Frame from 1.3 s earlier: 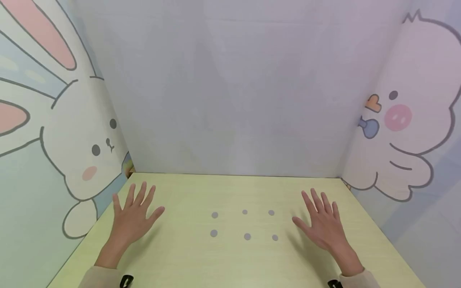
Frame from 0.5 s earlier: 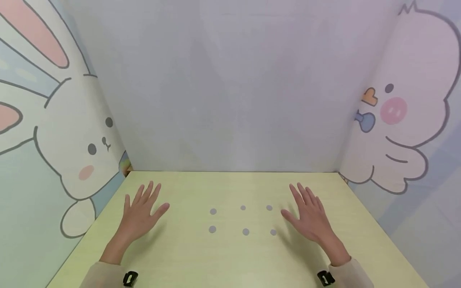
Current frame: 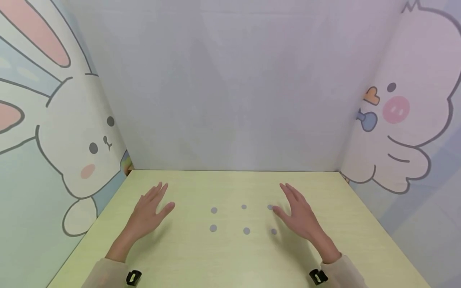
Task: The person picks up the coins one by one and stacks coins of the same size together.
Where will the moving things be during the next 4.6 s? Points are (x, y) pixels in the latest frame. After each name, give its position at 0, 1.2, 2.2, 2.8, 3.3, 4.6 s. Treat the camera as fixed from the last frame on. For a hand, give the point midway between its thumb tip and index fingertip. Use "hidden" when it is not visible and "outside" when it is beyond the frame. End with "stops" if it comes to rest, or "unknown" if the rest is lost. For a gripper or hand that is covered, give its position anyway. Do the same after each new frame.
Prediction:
left hand: (167, 196) (188, 211) (200, 225) (205, 230) (207, 231) (209, 232)
right hand: (279, 198) (249, 210) (227, 228) (221, 232) (219, 232) (214, 232)

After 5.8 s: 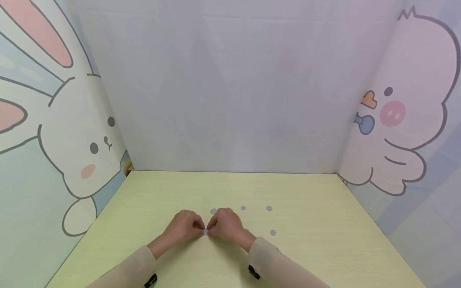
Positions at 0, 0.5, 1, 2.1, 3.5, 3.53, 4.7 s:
large silver coin: (205, 232) (200, 235) (197, 236) (192, 236) stops
left hand: (202, 234) (197, 237) (193, 239) (187, 240) stops
right hand: (207, 235) (201, 238) (198, 239) (192, 239) (217, 213) (217, 213) (213, 215)

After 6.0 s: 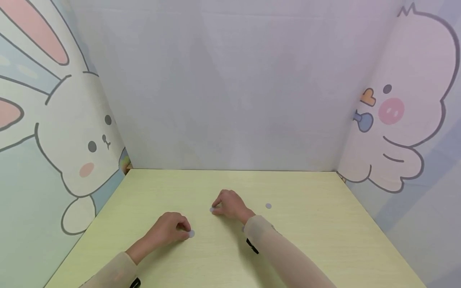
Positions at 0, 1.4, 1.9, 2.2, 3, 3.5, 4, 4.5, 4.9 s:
large silver coin: (212, 210) (213, 217) (201, 226) (196, 230) (192, 234) stops
right hand: (211, 213) (212, 219) (201, 229) (195, 234) (191, 236) stops

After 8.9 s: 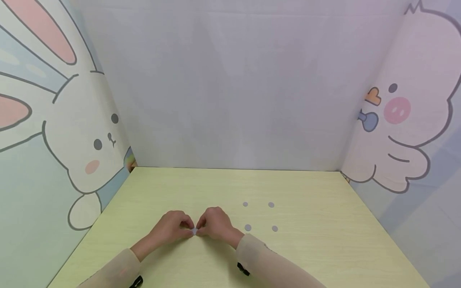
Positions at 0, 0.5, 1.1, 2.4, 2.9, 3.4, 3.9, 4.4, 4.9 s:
right hand: (195, 235) (196, 235) (212, 223) (246, 210) (250, 221) (251, 229) (251, 232) (248, 232) (244, 233)

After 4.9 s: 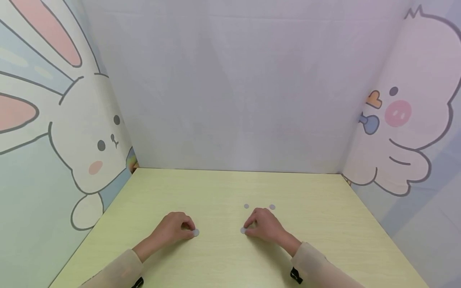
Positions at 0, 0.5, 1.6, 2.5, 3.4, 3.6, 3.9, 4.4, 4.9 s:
medium silver coin: (243, 230) (237, 231) (230, 232) (226, 233) stops
left hand: (194, 237) (193, 237) (192, 237) (193, 237) (192, 237) (192, 237) (191, 237) (192, 235) (204, 229)
right hand: (245, 234) (239, 235) (231, 236) (228, 237) stops

